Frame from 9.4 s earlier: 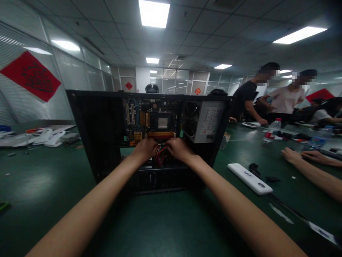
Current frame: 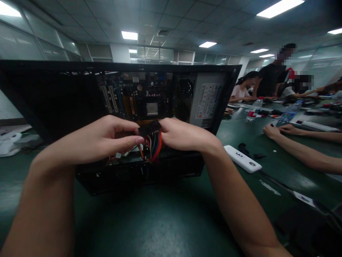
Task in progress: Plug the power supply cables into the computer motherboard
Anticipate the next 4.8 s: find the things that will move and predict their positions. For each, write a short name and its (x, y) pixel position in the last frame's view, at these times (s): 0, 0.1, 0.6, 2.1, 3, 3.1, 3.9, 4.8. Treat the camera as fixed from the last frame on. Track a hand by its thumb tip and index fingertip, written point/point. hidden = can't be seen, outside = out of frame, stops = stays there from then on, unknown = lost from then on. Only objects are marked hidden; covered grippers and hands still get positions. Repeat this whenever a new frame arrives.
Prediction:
black power connector with multicolored wires: (150, 128) (146, 130) (138, 118) (134, 123) (134, 123) (134, 123) (134, 119) (150, 136)
left hand: (142, 143)/(141, 146) (140, 143)/(139, 147) (135, 132)/(138, 129) (138, 142)/(143, 113) (139, 138)/(141, 113) (140, 138)/(143, 113) (136, 128)/(137, 115) (143, 137)/(148, 138)
right hand: (150, 136)/(151, 143) (152, 133)/(150, 142) (141, 137)/(125, 123) (133, 129)/(124, 109) (135, 133)/(119, 106) (135, 133)/(118, 105) (142, 125)/(132, 120) (160, 138)/(156, 137)

